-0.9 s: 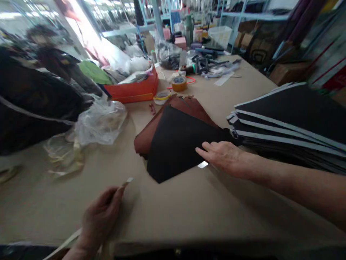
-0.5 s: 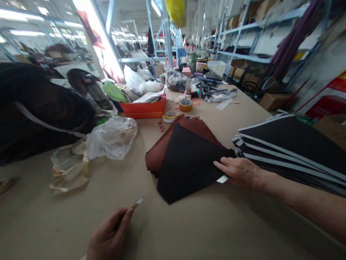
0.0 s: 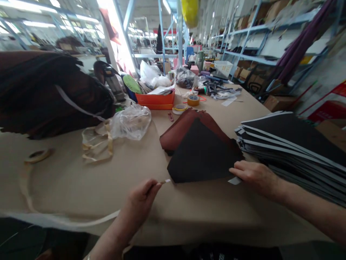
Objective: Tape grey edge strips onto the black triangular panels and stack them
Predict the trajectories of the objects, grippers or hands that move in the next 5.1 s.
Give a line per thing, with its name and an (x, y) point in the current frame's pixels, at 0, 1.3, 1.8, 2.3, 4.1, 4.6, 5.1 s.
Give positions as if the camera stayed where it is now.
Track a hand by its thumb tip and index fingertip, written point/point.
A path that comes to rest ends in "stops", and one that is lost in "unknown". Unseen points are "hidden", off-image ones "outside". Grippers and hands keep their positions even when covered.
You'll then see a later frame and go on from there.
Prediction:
black triangular fabric panel: (201, 153) (212, 171) stops
long grey adhesive tape strip: (165, 182) (217, 203) (214, 206) (219, 203) (175, 209) (133, 204) (134, 207)
yellow-handled knife: (235, 181) (283, 194) (283, 198) (278, 192) (262, 183) (188, 192) (191, 194)
left hand: (159, 186)/(157, 193) (174, 207)/(166, 213) unknown
right hand: (241, 172)/(230, 173) (278, 202)/(280, 206) (277, 204)/(277, 208) (275, 199)/(280, 201) (250, 187)/(255, 193) (180, 194)/(177, 200) (183, 188)/(180, 195)

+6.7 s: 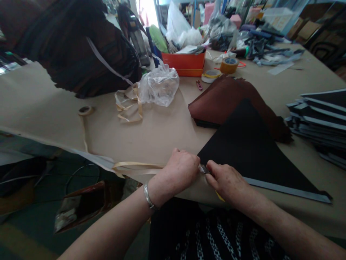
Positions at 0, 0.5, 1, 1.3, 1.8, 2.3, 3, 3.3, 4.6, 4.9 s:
black triangular fabric panel: (251, 152) (251, 152) (245, 150) (254, 156) (259, 194) (257, 189) stops
long grey adhesive tape strip: (199, 169) (207, 160) (210, 144) (184, 165) (230, 173) (248, 177) (235, 157) (233, 156) (182, 175) (173, 177)
yellow-handled knife: (212, 182) (270, 160) (278, 141) (280, 149) (303, 233) (272, 171) (301, 138) (297, 136) (295, 144) (296, 144)
left hand: (200, 169)/(195, 173) (203, 162)/(196, 169) (208, 152)/(207, 156) (216, 171)/(213, 178) (226, 172)/(220, 178) (246, 176)/(235, 185) (207, 165)/(196, 172) (202, 163)/(191, 171) unknown
right hand: (210, 174)/(211, 175) (263, 154)/(262, 160) (270, 145)/(274, 145) (276, 155)/(282, 160) (308, 241)/(323, 251) (260, 182)/(255, 178) (293, 144)/(296, 146) (289, 142)/(291, 144) (285, 147)/(285, 146) (286, 149)/(285, 146)

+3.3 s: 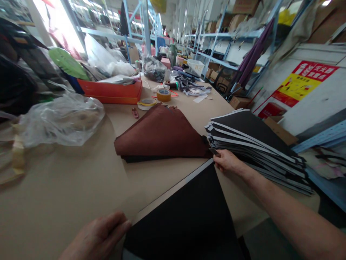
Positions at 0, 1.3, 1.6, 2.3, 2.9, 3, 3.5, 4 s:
long grey adhesive tape strip: (172, 191) (120, 242) (103, 254) outside (104, 251) (113, 245) (123, 236) (121, 237)
yellow-handled knife: (216, 153) (218, 159) (219, 158) (179, 188) (136, 208) (134, 214) (145, 241) (142, 251)
right hand: (213, 159)/(214, 160) (213, 163)/(213, 161) (215, 164)/(214, 161) (174, 193)/(176, 197) (132, 216)/(136, 221) (133, 219)/(138, 231) (136, 237)/(135, 211) (135, 240)/(128, 227)

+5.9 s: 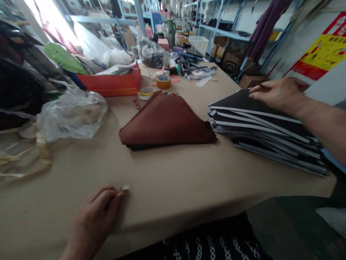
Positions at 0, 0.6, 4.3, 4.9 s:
black triangular panel with brown back: (165, 123) (161, 124) (176, 171) (175, 163)
long grey adhesive tape strip: (124, 189) (125, 190) outside (181, 211)
yellow-handled knife: (262, 87) (193, 143) (149, 125) (195, 186)
left hand: (121, 196)/(118, 198) (121, 195)/(118, 200) outside (180, 216)/(170, 228)
right hand: (251, 96)/(244, 95) (195, 143)/(191, 134) (145, 134)/(144, 133) (183, 209)/(186, 207)

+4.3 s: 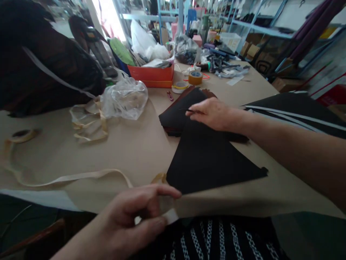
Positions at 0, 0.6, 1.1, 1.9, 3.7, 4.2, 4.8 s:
long grey adhesive tape strip: (170, 216) (220, 190) (225, 179) (222, 179) (175, 193) (136, 202) (145, 203)
yellow-handled knife: (195, 112) (233, 172) (270, 159) (264, 162) hidden (206, 177) (187, 176)
left hand: (161, 222)/(148, 235) (221, 192)/(211, 200) (199, 190)/(185, 199) (195, 186)/(182, 195) (57, 217)/(39, 231) (51, 212)/(33, 231) (111, 193)/(112, 195)
right hand: (190, 119)/(188, 119) (222, 188)/(224, 188) (263, 168)/(267, 171) (263, 169)/(263, 171) unknown

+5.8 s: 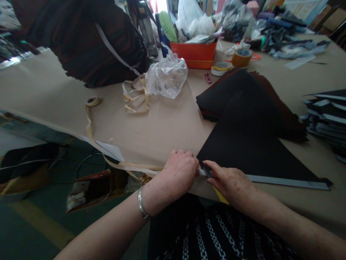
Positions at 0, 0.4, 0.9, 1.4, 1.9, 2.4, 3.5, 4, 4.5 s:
black triangular panel with brown back: (249, 143) (249, 143) (249, 143) (249, 147) (248, 186) (253, 169) stops
long grey adhesive tape strip: (200, 171) (157, 172) (207, 162) (216, 162) (225, 159) (252, 172) (230, 155) (229, 155) (237, 152)
yellow-handled knife: (214, 183) (208, 174) (285, 147) (282, 140) (286, 229) (280, 161) (323, 151) (316, 150) (307, 157)
left hand: (196, 169)/(192, 171) (204, 177)/(201, 183) (203, 165)/(198, 173) (212, 162)/(207, 169) (220, 157)/(213, 162) (245, 174)/(233, 177) unknown
right hand: (211, 179)/(203, 163) (213, 177)/(203, 169) (275, 140)/(271, 140) (277, 148)/(281, 152) (284, 233)/(297, 244) (268, 174)/(260, 167) (310, 158)/(312, 161) (307, 157)/(307, 162) (304, 159)/(303, 163)

